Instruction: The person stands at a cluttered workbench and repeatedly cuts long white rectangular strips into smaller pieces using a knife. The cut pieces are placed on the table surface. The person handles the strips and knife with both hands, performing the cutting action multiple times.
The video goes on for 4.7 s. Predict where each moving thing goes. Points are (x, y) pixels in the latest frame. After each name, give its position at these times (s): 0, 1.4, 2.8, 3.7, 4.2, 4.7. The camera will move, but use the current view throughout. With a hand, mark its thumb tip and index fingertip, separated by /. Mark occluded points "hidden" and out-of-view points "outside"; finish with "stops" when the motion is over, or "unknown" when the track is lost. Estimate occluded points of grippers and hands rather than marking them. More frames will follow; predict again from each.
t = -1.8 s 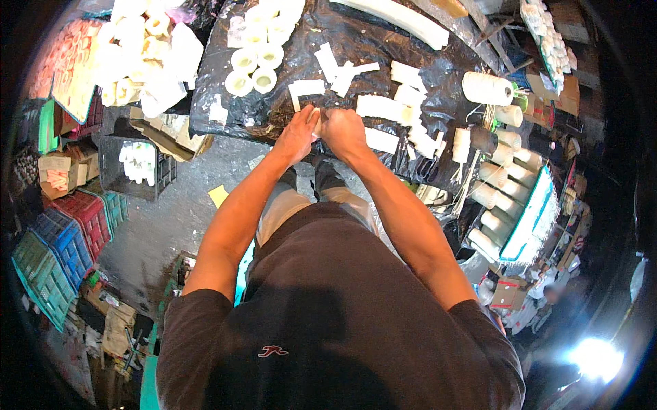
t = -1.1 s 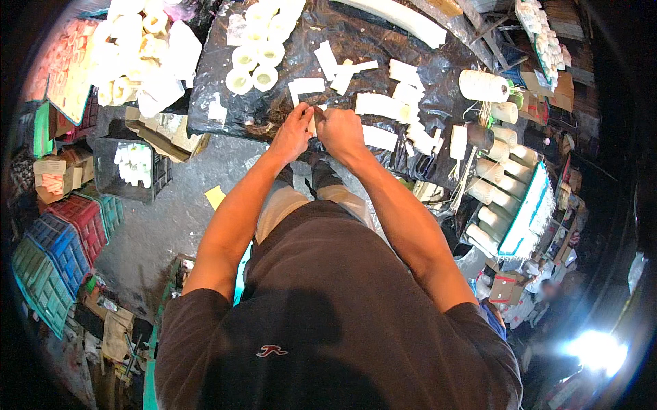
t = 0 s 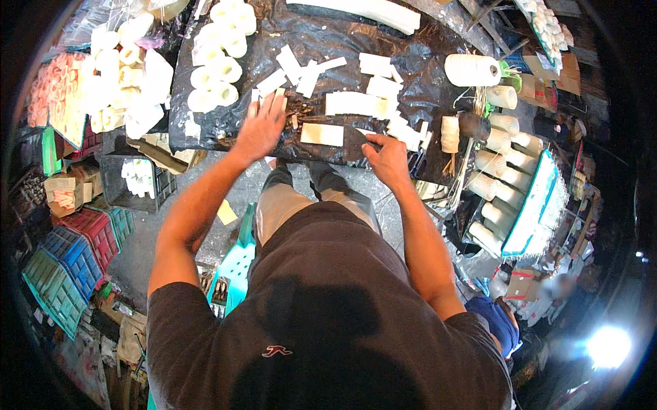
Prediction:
metal scraper knife: (356, 143) (326, 135) (319, 116) (320, 143) (314, 120) (384, 148)
small white wax block: (269, 95) (272, 108) stops
small white wax block: (322, 134) (315, 139) (318, 140) (312, 142) (309, 126) (310, 106)
left hand: (281, 132)/(290, 116) (323, 156)/(312, 120) (323, 161)/(312, 125) (320, 159)/(311, 131) (318, 154)/(309, 128) (322, 143)/(323, 132)
right hand: (367, 146)/(371, 138) (331, 138)/(337, 140) (324, 115)/(332, 119) (325, 147)/(331, 146) (320, 115)/(326, 117) (394, 150)/(395, 149)

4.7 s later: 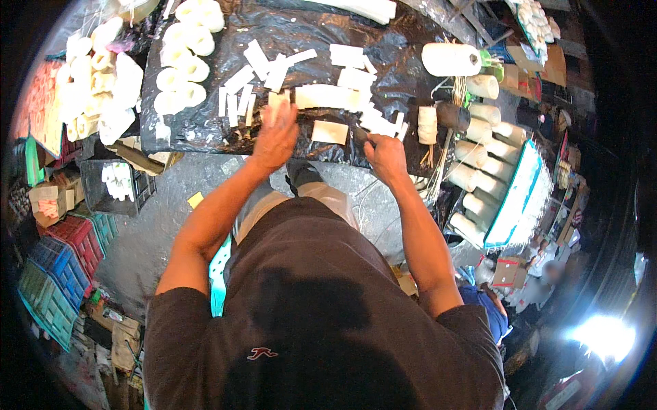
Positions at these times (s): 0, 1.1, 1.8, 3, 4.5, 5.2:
metal scraper knife: (357, 141) (326, 135) (320, 126) (316, 133) (360, 155) (327, 144)
small white wax block: (330, 132) (317, 133) (315, 133) (309, 136) (310, 117) hidden
left hand: (294, 139)/(294, 127) (314, 152)/(309, 117) (315, 150)/(308, 115) (311, 151)/(305, 120) (314, 152)/(329, 135) (314, 72)/(322, 57)
right hand: (367, 143)/(369, 141) (331, 142)/(335, 140) (324, 123)/(329, 128) (323, 139)/(327, 139) (371, 157)/(375, 152) (337, 157)/(342, 146)

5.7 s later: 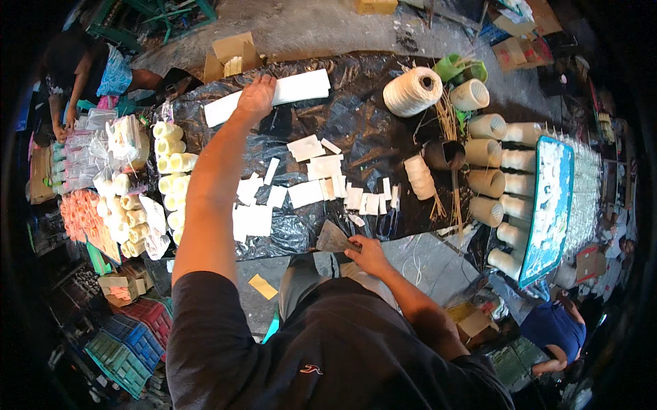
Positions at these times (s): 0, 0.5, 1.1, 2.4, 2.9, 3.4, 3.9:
metal scraper knife: (334, 238) (320, 219) (267, 234) (254, 245) (257, 223) (348, 210) (308, 237)
long white wax strip: (269, 96) (272, 99) (215, 295) (185, 328) (184, 323) (257, 259) (257, 257)
left hand: (266, 103)/(271, 80) (265, 110)/(270, 81) (219, 309)/(210, 278) (203, 333)/(191, 311) (203, 314)/(197, 293) (289, 244)/(285, 217) (303, 242)/(296, 222)
right hand: (346, 252)/(351, 240) (330, 233)/(338, 224) (268, 245)/(268, 240) (255, 252)/(254, 247) (259, 231)/(257, 226) (341, 225)/(343, 219) (316, 254)/(318, 236)

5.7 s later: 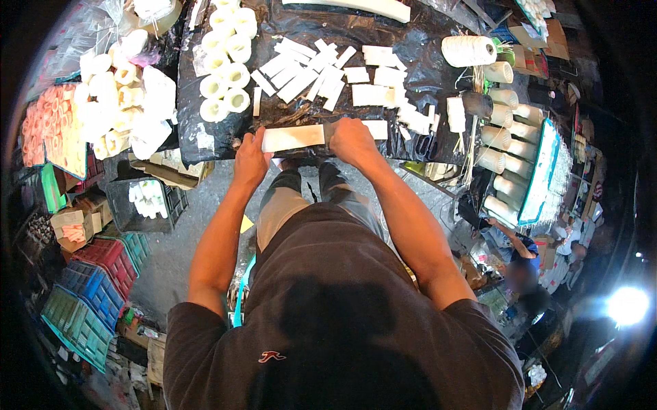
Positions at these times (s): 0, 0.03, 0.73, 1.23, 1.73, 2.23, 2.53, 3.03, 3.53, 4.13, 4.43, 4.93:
metal scraper knife: (330, 135) (329, 136) (327, 131) (300, 134) (303, 134) (294, 142) (283, 126) (278, 132) (283, 128) (277, 132) (288, 122) (349, 127)
cut white wax block: hidden hidden hidden (280, 135) (280, 137) (282, 131) (282, 130) (280, 132) (280, 130) (277, 133) (280, 128) (266, 124)
left hand: (268, 154)/(263, 128) (267, 154)/(262, 127) (264, 153)/(260, 127) (271, 150)/(265, 126) (262, 143)/(265, 121) (287, 147)/(270, 122) (289, 144)/(272, 119) (288, 139)/(269, 117) (292, 141)/(269, 122) (292, 139)/(268, 119) (288, 141)/(265, 118) (313, 123)/(316, 114)
right hand: (337, 140)/(340, 136) (337, 139)/(340, 135) (335, 130)/(336, 126) (305, 138)/(310, 132) (310, 131)/(311, 127) (303, 141)/(300, 125) (292, 135)/(295, 124) (281, 131)/(286, 125) (294, 129)/(284, 117) (286, 134)/(288, 124) (300, 115)/(292, 109) (363, 132)/(354, 118)

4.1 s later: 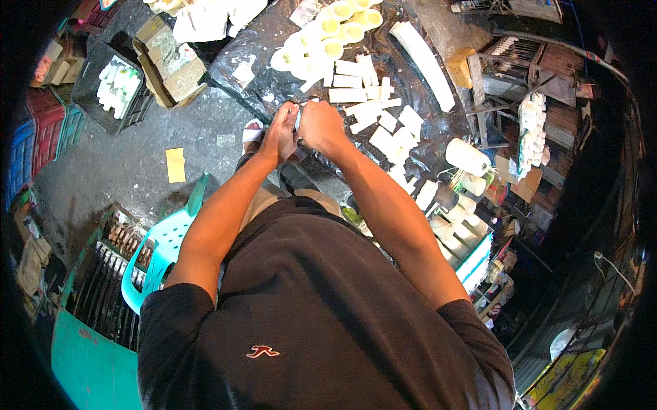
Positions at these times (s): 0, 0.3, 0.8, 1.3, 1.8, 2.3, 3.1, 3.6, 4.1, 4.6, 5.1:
metal scraper knife: (300, 120) (317, 119) (358, 158) (349, 153) (336, 132) (341, 135) (343, 145) (371, 186) (371, 182) (362, 153) (358, 150)
cut white wax block: hidden hidden (336, 148) (330, 128) (329, 130) (329, 130) (336, 130) (328, 117) stops
left hand: (300, 134)/(298, 103) (296, 133)/(296, 101) (327, 134)/(333, 128) (313, 144)/(331, 113) (317, 142)/(330, 115) (318, 145)/(330, 115) (320, 136)/(333, 119) (330, 149)/(342, 139) (335, 156)/(354, 149) (335, 153)/(352, 135) (337, 157)/(355, 137)
right hand: (306, 127)/(312, 120) (334, 122)/(327, 112) (366, 169)/(365, 153) (357, 165)/(356, 154) (343, 139)/(342, 136) (349, 143)/(349, 132) (355, 154)/(357, 139) (375, 198)/(379, 187) (377, 190)/(375, 181) (368, 160)/(367, 156) (365, 142)/(369, 145)

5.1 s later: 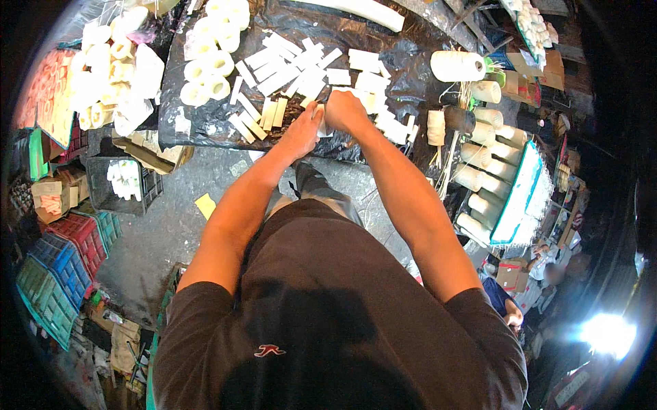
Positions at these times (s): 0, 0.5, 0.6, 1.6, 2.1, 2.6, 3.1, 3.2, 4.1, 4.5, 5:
metal scraper knife: (325, 121) (336, 124) (328, 121) (362, 126) (386, 148) (365, 138) (355, 130) (354, 128) (352, 126) (353, 130) (348, 131)
cut white wax block: (321, 123) (320, 122) (318, 121) (322, 119) (305, 116) stops
cut white wax block: hidden hidden hidden hidden (364, 129) (353, 128) (349, 128) (348, 128) (348, 132) (345, 129) (342, 133)
left hand: (316, 138)/(321, 110) (315, 140)/(316, 109) (314, 139)/(316, 108) (324, 141)/(324, 120) (351, 146)/(343, 120) (340, 150)/(337, 113) (340, 147)/(338, 113) (341, 147)/(338, 112) (343, 151)/(341, 117) (342, 144)/(340, 111) (340, 150)/(337, 114)
right hand: (327, 110)/(335, 110) (344, 125)/(344, 121) (338, 123)/(337, 118) (373, 131)/(372, 121) (395, 153)/(395, 142) (372, 151)/(371, 138) (360, 140)/(363, 137) (361, 135)/(363, 134) (355, 126)/(358, 126) (359, 134)/(361, 132) (356, 137)/(356, 132)

